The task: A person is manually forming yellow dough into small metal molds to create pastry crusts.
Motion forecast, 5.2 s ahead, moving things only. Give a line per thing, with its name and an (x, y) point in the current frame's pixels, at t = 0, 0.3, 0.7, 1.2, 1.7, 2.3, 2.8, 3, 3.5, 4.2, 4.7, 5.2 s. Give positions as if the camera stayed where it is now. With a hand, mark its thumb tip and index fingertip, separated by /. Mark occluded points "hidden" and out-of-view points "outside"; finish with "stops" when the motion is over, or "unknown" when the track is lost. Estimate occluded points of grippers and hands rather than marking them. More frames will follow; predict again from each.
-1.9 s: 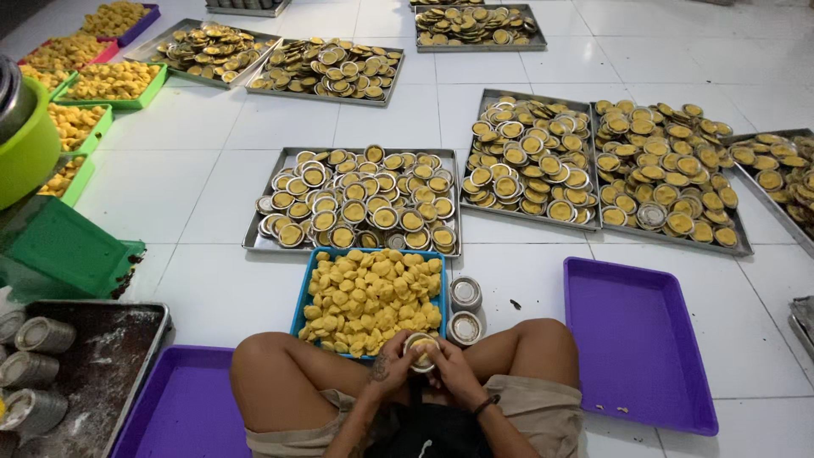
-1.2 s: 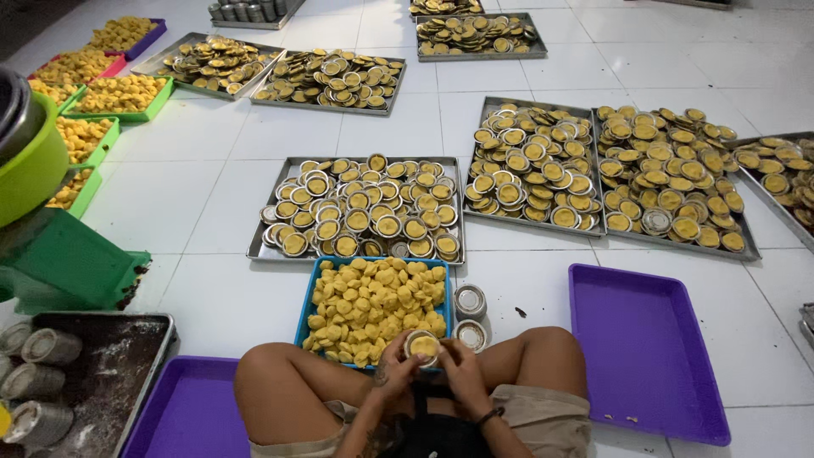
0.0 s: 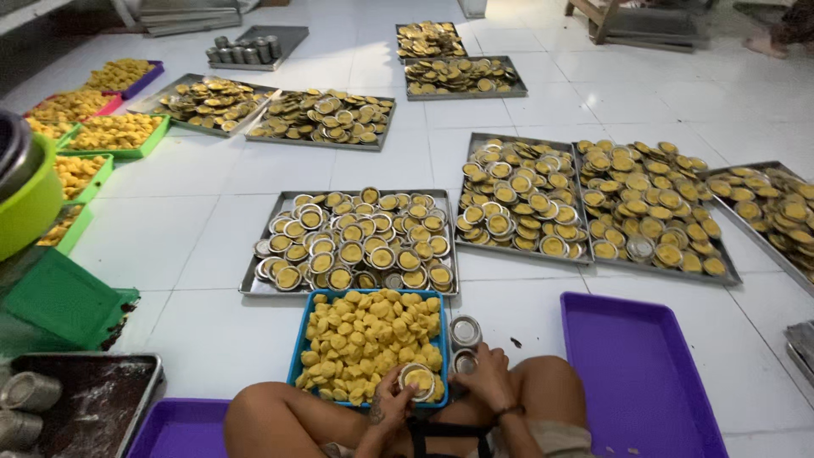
small metal mold: (466, 361) (471, 358) (458, 382) (453, 379) (450, 382) (432, 378) (426, 387) (430, 393) (422, 391) hidden hidden hidden
yellow dough piece: hidden hidden hidden hidden hidden (410, 376) (424, 389) (429, 391) (422, 392) hidden hidden hidden
left hand: (420, 381)/(418, 368) (415, 381)/(413, 371) (418, 382)/(417, 388) (399, 365)/(384, 350) (395, 399)/(374, 376) (416, 379)/(412, 373) (434, 392)/(414, 372) (435, 396)/(423, 398) (415, 381)/(420, 391) (424, 347)/(417, 334) (407, 395)/(385, 376) (382, 406)/(370, 379)
right hand: (445, 384)/(473, 355) (452, 366)/(476, 354) (440, 383)/(453, 386) (452, 378)/(448, 374) (450, 379)/(443, 376) (440, 382)/(433, 382) (433, 388)/(425, 392) (434, 386)/(430, 393) (425, 394)/(419, 392) (449, 388)/(473, 362) (451, 380)/(477, 351) (449, 381)/(475, 352)

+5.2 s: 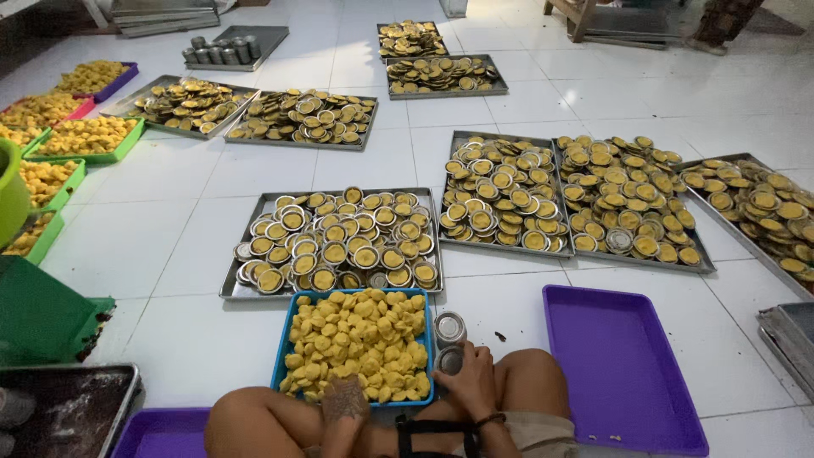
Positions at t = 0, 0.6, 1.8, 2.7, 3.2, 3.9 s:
small metal mold: (450, 360) (435, 379) (413, 388) hidden hidden hidden
yellow dough piece: hidden (364, 382) (412, 384) hidden hidden hidden
left hand: (367, 407)/(354, 380) (374, 374)/(369, 368) (411, 383)/(410, 381) (375, 387)/(366, 376) (361, 375)/(342, 349) (373, 387)/(367, 385)
right hand: (433, 379)/(458, 349) (429, 372)/(435, 369) (414, 380)/(408, 381) (441, 380)/(459, 352) (439, 380)/(461, 348) (428, 377)/(438, 370)

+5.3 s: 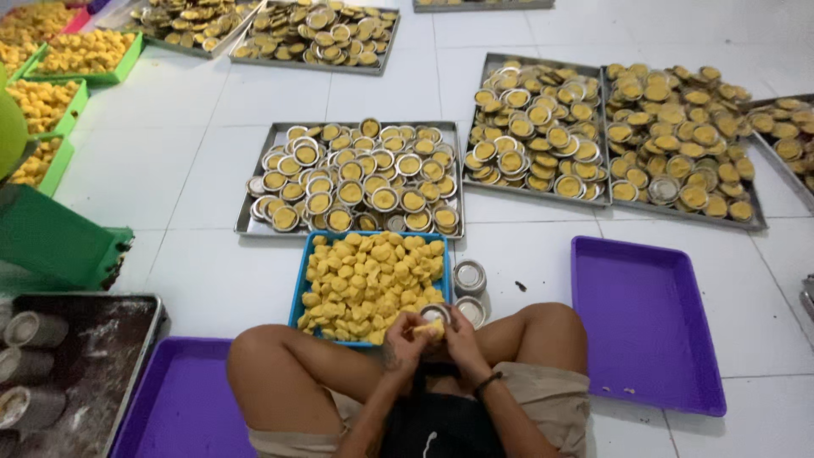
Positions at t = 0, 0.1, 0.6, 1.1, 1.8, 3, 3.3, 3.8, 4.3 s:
small metal mold: (469, 312) (469, 312) (469, 312) (469, 312) (469, 312) (458, 324) (441, 320) (428, 322) (432, 322)
yellow dough piece: hidden hidden hidden hidden hidden (404, 312) (410, 313) (423, 326) (432, 322)
left hand: (435, 325)/(425, 321) (437, 326)/(426, 322) (421, 315)/(420, 313) (420, 312)/(420, 322) (429, 320)/(428, 320) (411, 314)/(404, 304) (418, 316)/(409, 306) (440, 335)/(427, 319) (431, 322)/(432, 322)
right hand: (439, 317)/(435, 299) (441, 321)/(433, 297) (420, 330)/(422, 320) (421, 334)/(430, 315) (444, 318)/(449, 324) (454, 315)/(460, 313) (450, 318)/(450, 318) (433, 324)/(430, 319) (437, 321)/(434, 323)

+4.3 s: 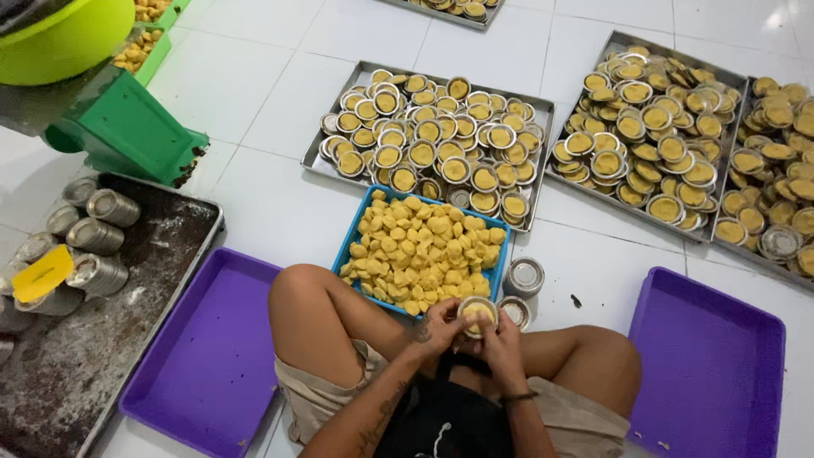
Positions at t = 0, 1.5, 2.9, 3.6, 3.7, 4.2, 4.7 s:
small metal mold: (514, 313) (518, 312) (474, 324) hidden hidden hidden hidden
small metal mold: hidden hidden (514, 315) (514, 315) (513, 314) (501, 311) (476, 323)
yellow dough piece: hidden (418, 271) (474, 324) hidden hidden hidden hidden
yellow dough piece: hidden hidden hidden hidden hidden (454, 294) (474, 323)
left hand: (477, 316)/(476, 315) (418, 276)/(419, 268) (471, 324)/(471, 324) (439, 263)/(432, 244) (436, 286)/(427, 257) (463, 304)/(454, 289) (475, 310)/(473, 317)
right hand: (482, 316)/(477, 317) (498, 326)/(534, 304) (480, 323)/(473, 327) (492, 329)/(527, 303) (496, 330)/(526, 306) (509, 308)/(500, 311) (478, 320)/(470, 325)

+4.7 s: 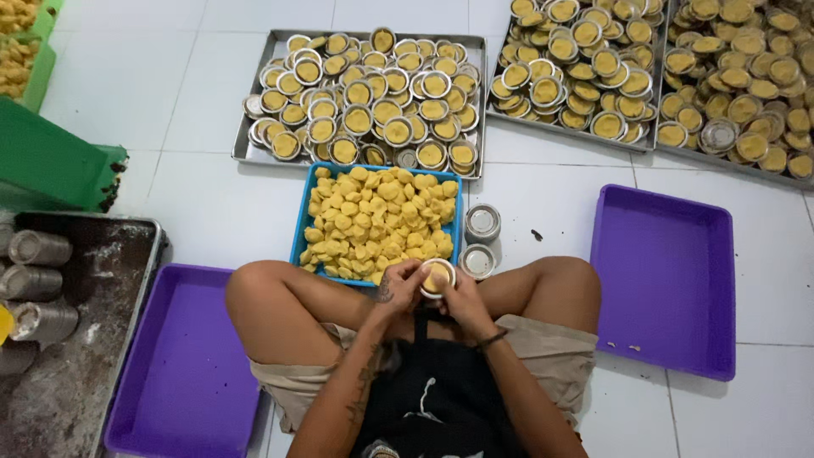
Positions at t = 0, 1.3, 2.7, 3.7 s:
small metal mold: (477, 262) (477, 262) (455, 258) (434, 264)
left hand: (434, 265)/(434, 272) (426, 266)/(432, 269) (396, 259)/(387, 245) (438, 264)/(433, 265)
right hand: (440, 273)/(434, 280) (438, 284)/(432, 273) (456, 256)/(454, 255) (442, 262)/(437, 280)

